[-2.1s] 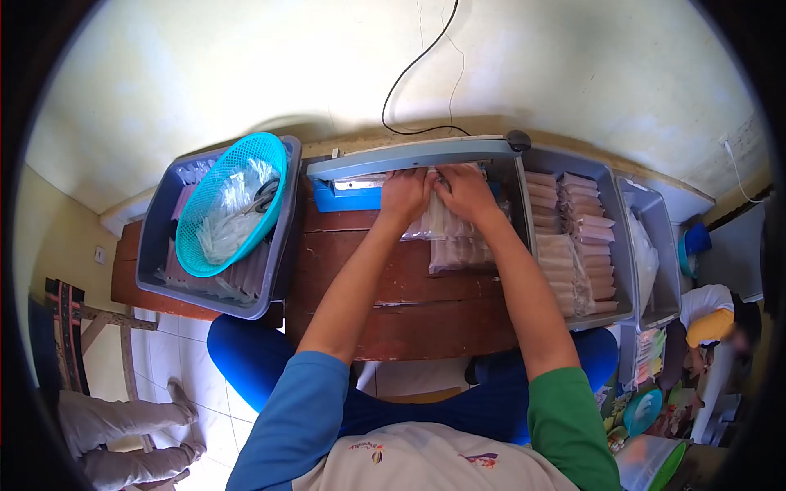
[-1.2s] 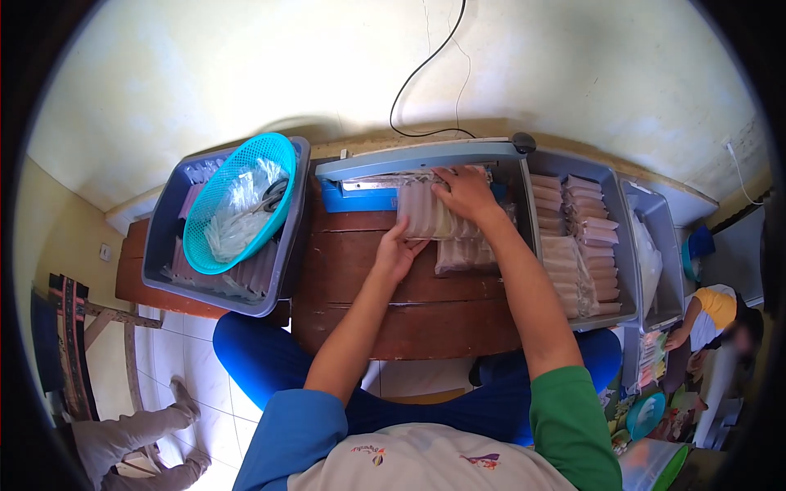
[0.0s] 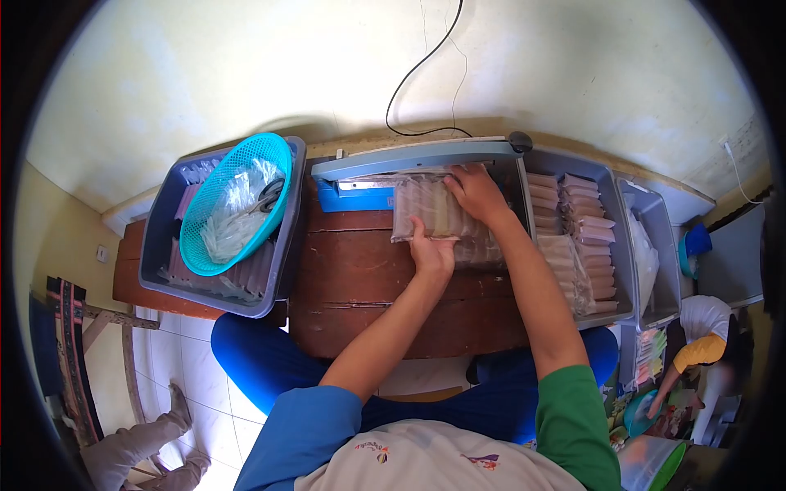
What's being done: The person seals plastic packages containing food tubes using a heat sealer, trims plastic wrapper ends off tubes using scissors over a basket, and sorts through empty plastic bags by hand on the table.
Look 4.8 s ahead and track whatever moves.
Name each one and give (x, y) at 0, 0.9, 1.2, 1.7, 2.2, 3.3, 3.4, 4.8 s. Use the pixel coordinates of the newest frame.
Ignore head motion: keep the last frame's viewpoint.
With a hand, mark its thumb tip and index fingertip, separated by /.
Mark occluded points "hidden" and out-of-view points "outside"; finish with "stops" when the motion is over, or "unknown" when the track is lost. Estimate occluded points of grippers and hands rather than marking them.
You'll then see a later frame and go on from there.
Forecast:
right hand: (447, 181)/(450, 169) (470, 182)/(468, 168) (486, 196)/(478, 173) (465, 188)/(460, 169) (459, 193)/(455, 185) (397, 146)/(390, 152) (395, 146)/(389, 152) (513, 181)/(522, 146)

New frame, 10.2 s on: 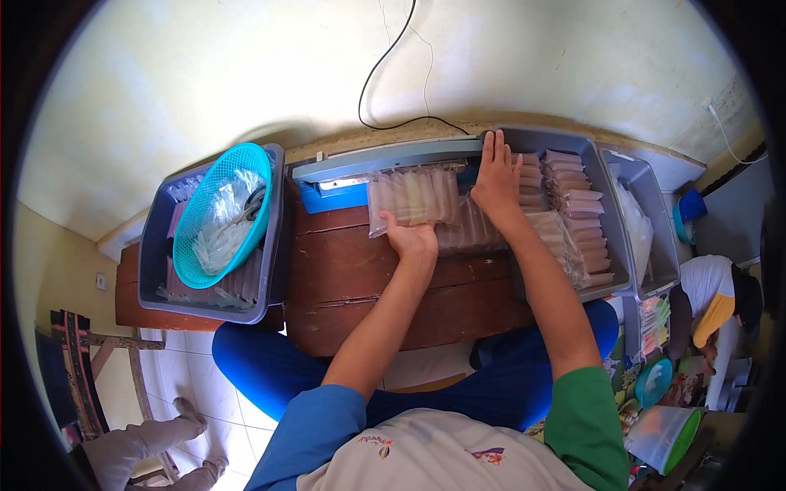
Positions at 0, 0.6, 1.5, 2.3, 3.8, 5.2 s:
clear plastic package of pink and yellow food tubes: hidden hidden (411, 194) (424, 244) (422, 265) (489, 273)

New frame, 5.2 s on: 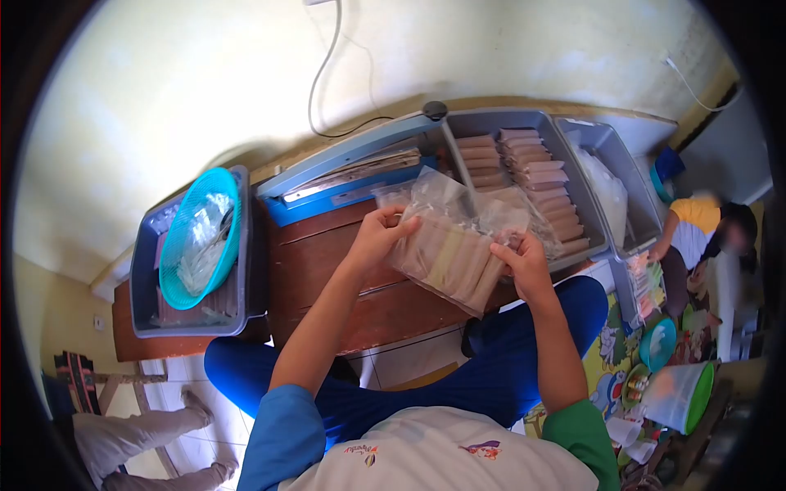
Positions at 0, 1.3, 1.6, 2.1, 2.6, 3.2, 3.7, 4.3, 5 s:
clear plastic package of pink and yellow food tubes: (450, 253) (517, 217) (517, 220) (518, 216) (518, 216) (518, 216) (518, 216) (525, 223) (527, 223)
left hand: (415, 220)/(418, 214) (507, 196)/(508, 183) (509, 198)/(509, 188) (436, 226)/(434, 204) (386, 233)/(374, 221) (398, 223)/(381, 212) (393, 223)/(373, 209) (507, 213)/(506, 201) (516, 199)/(504, 187)
right hand: (492, 246)/(495, 238) (539, 249)/(546, 236) (541, 252)/(547, 241) (544, 225)/(549, 207) (442, 243)/(438, 217) (444, 251)/(441, 215) (439, 256)/(439, 218) (550, 236)/(566, 230) (561, 227)/(566, 225)

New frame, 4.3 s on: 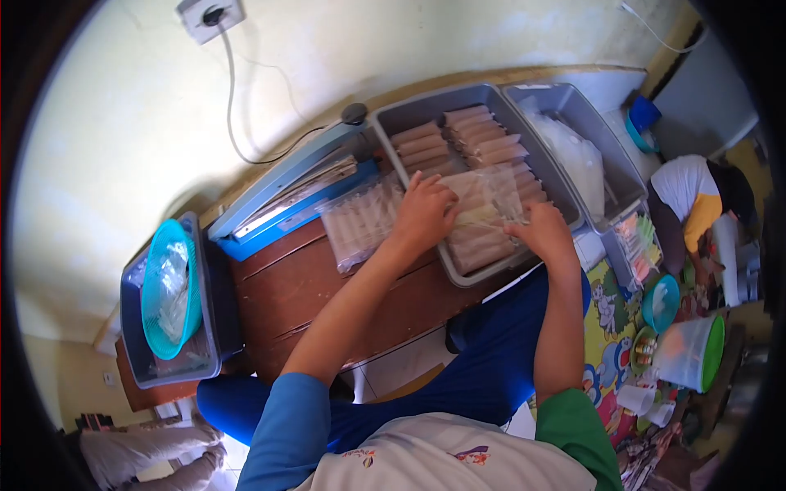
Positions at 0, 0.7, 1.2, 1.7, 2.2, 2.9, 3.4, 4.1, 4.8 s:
clear plastic package of pink and yellow food tubes: (480, 214) (483, 213) (423, 188) (362, 219) (365, 218) (361, 218) (366, 218) (368, 220) (361, 220)
left hand: (455, 208)/(453, 195) (464, 189)/(450, 178) (381, 189)/(374, 174) (321, 218)/(326, 220) (332, 226)/(319, 226) (331, 227)/(314, 216) (337, 214)/(328, 199) (342, 213)/(326, 209) (320, 217)/(301, 210)
right hand: (510, 225)/(529, 214) (523, 211)/(529, 208) (484, 161)/(484, 155) (373, 162)/(365, 156) (364, 154)/(363, 153) (380, 202)/(373, 190) (370, 187)/(375, 185) (367, 190)/(376, 189) (359, 178)/(375, 168)

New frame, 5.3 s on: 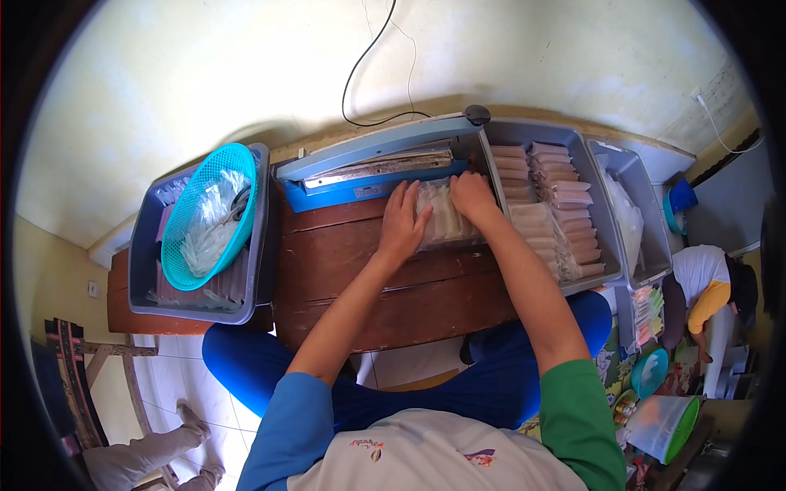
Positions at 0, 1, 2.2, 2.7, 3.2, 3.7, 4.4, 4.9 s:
left hand: (429, 209)/(417, 184) (438, 253)/(423, 205) (430, 248)/(410, 211) (425, 245)/(420, 238) (400, 283)/(397, 275) (395, 289)/(389, 283) (294, 276)/(290, 270) (218, 276)/(211, 270)
right hand: (450, 181)/(463, 181) (468, 238)/(464, 195) (461, 241)/(464, 197) (445, 251)/(444, 236) (416, 279)/(420, 276) (415, 289)/(417, 285) (330, 249)/(330, 245) (255, 245)/(249, 242)

